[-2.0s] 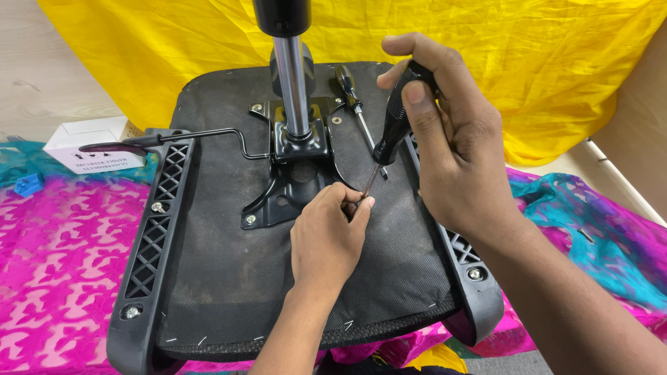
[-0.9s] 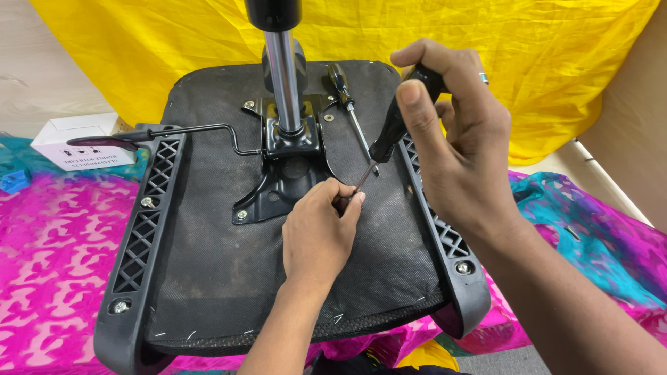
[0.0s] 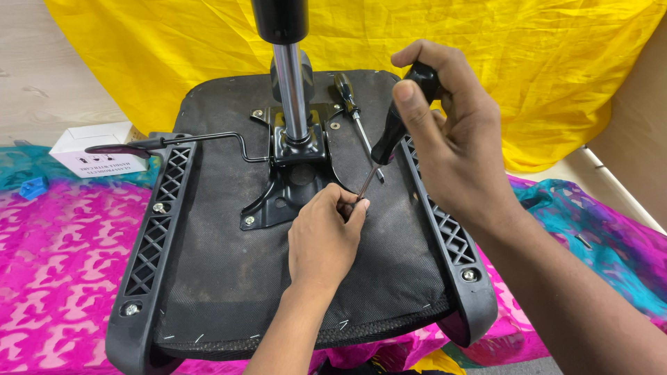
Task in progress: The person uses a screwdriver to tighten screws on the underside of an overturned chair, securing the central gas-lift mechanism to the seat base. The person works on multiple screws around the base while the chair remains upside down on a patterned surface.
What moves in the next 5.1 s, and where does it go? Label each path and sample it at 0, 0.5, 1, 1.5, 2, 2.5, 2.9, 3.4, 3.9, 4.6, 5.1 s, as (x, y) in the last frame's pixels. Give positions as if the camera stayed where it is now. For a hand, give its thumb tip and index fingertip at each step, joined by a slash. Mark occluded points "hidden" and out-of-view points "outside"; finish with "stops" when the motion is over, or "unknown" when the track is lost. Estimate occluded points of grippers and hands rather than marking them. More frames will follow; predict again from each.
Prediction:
black-handled screwdriver: (391, 135) (384, 131) (376, 132) (381, 130) (381, 133) (429, 134) (455, 154) (412, 189) (413, 199) stops
left hand: (363, 207)/(353, 215) (363, 203)/(356, 203) (364, 205)/(356, 208) (364, 207)/(355, 206) (364, 213)/(357, 204) (362, 205)/(353, 201) (361, 196)/(352, 195) (360, 197)/(358, 192) (387, 177)/(383, 177) (399, 176)/(391, 179) (364, 169)/(366, 156)
right hand: (402, 92)/(401, 65) (387, 83)/(377, 41) (376, 77)/(365, 49) (388, 80)/(374, 51) (384, 84)/(362, 61) (473, 78)/(463, 64) (512, 105)/(501, 91) (432, 132)/(421, 128) (433, 135)/(411, 137) (439, 140)/(415, 141) (428, 141)/(408, 142)

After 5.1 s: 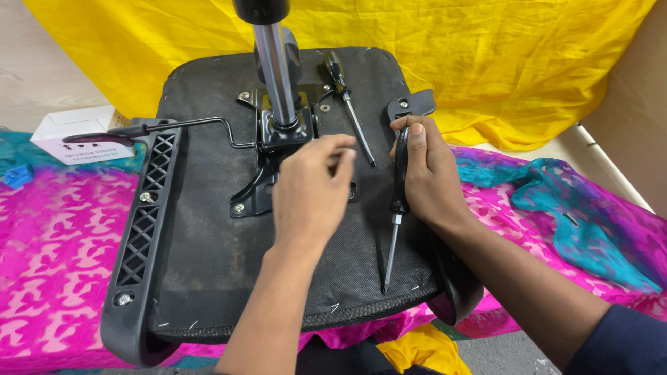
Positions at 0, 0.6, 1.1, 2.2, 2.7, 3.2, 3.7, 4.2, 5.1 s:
black-handled screwdriver: (400, 187) (398, 189) (363, 193) (253, 149) (243, 149) (229, 158) (208, 148) (198, 146) (186, 154)
left hand: (349, 156)/(352, 142) (240, 209)/(231, 198) (237, 214)/(237, 205) (239, 212)/(235, 205) (242, 212)/(236, 209) (243, 213)/(237, 211) (240, 210)/(233, 213) (239, 210)/(230, 218) (239, 207)/(227, 215)
right hand: (415, 126)/(395, 127) (397, 143)/(406, 114) (344, 149)/(357, 113) (252, 126)/(266, 69) (243, 128)/(258, 72) (226, 143)/(237, 84) (196, 134)/(199, 63) (184, 136)/(178, 62) (176, 128)/(166, 78)

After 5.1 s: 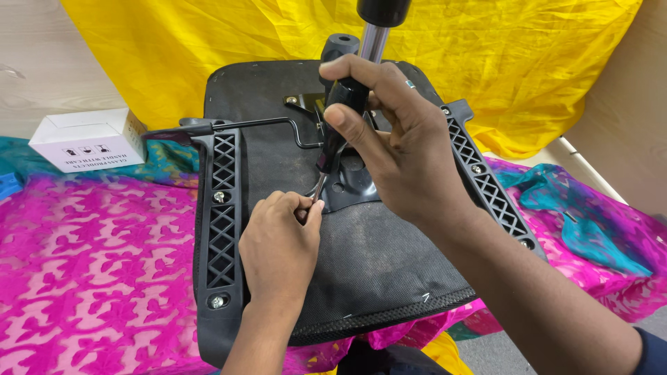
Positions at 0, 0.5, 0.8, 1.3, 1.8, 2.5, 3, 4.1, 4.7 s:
right hand: (329, 117)/(328, 68) (338, 89)/(330, 64) (353, 88)/(333, 63) (349, 89)/(336, 71) (346, 90)/(323, 65) (320, 97)/(303, 79) (339, 84)/(314, 74) (350, 94)/(328, 75) (356, 101)/(328, 84)

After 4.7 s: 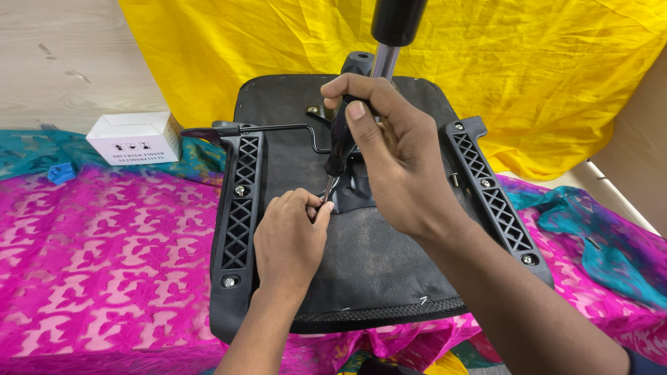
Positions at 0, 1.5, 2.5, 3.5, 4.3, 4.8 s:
black-handled screwdriver: (340, 150) (350, 150) (367, 149) (367, 146) (359, 141) (337, 141)
small metal screw: hidden hidden (335, 197) (332, 198) (330, 195) (318, 203)
left hand: (329, 206)/(316, 212) (331, 179)/(326, 168) (371, 110)/(344, 78) (409, 35)/(398, 30) (347, 39)/(350, 32) (309, 212)/(312, 200)
right hand: (353, 110)/(331, 95) (359, 108)/(346, 95) (388, 119)/(367, 89) (384, 123)/(375, 81) (365, 114)/(365, 63) (340, 104)/(327, 74)

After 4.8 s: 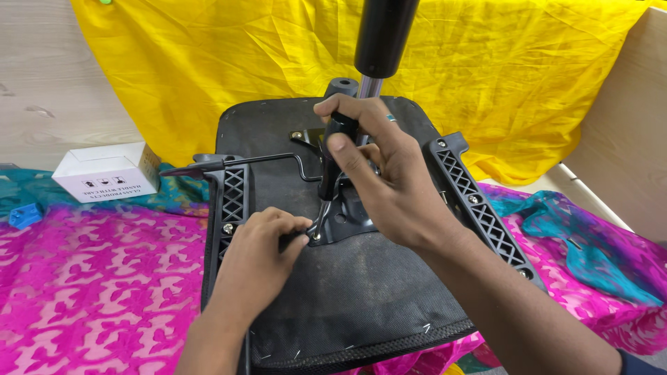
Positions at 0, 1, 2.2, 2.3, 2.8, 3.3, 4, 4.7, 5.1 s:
black-handled screwdriver: (331, 173) (324, 178) (314, 173) (315, 171) (317, 173) (314, 169) (329, 174) stops
left hand: (304, 239)/(306, 226) (321, 241)/(314, 235) (328, 237)/(311, 227) (328, 237)/(311, 230) (329, 237)/(311, 234) (331, 238)/(308, 234) (328, 243)/(314, 229) (324, 238)/(310, 236) (326, 238)/(309, 237)
right hand: (332, 137)/(318, 108) (331, 133)/(318, 121) (324, 130)/(310, 111) (317, 135)/(309, 110) (317, 131)/(315, 110) (315, 128)/(307, 110) (334, 130)/(325, 101) (352, 135)/(330, 119) (353, 129)/(329, 119)

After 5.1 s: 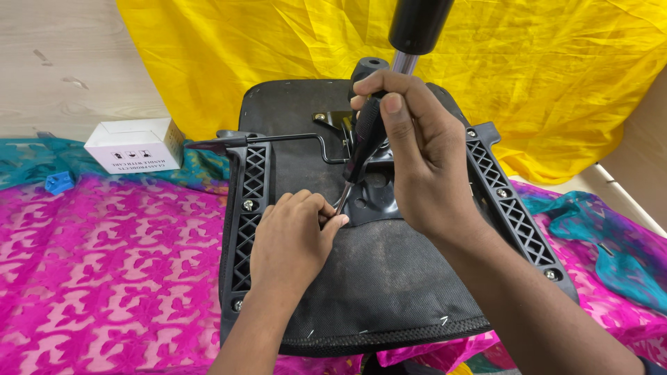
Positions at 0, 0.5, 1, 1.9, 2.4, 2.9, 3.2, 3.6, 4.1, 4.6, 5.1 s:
black-handled screwdriver: (360, 154) (346, 152) (351, 152) (370, 153) (365, 151) (350, 150) (337, 163) (336, 164) (346, 165) (342, 160) (359, 157)
right hand: (388, 101)/(362, 91) (361, 96)/(328, 90) (365, 97)/(348, 83) (402, 93)/(378, 82) (380, 104)/(365, 75) (366, 101)/(341, 81) (329, 119)/(312, 101) (332, 116)/(317, 101) (344, 108)/(330, 97) (341, 115)/(330, 91) (377, 104)/(360, 88)

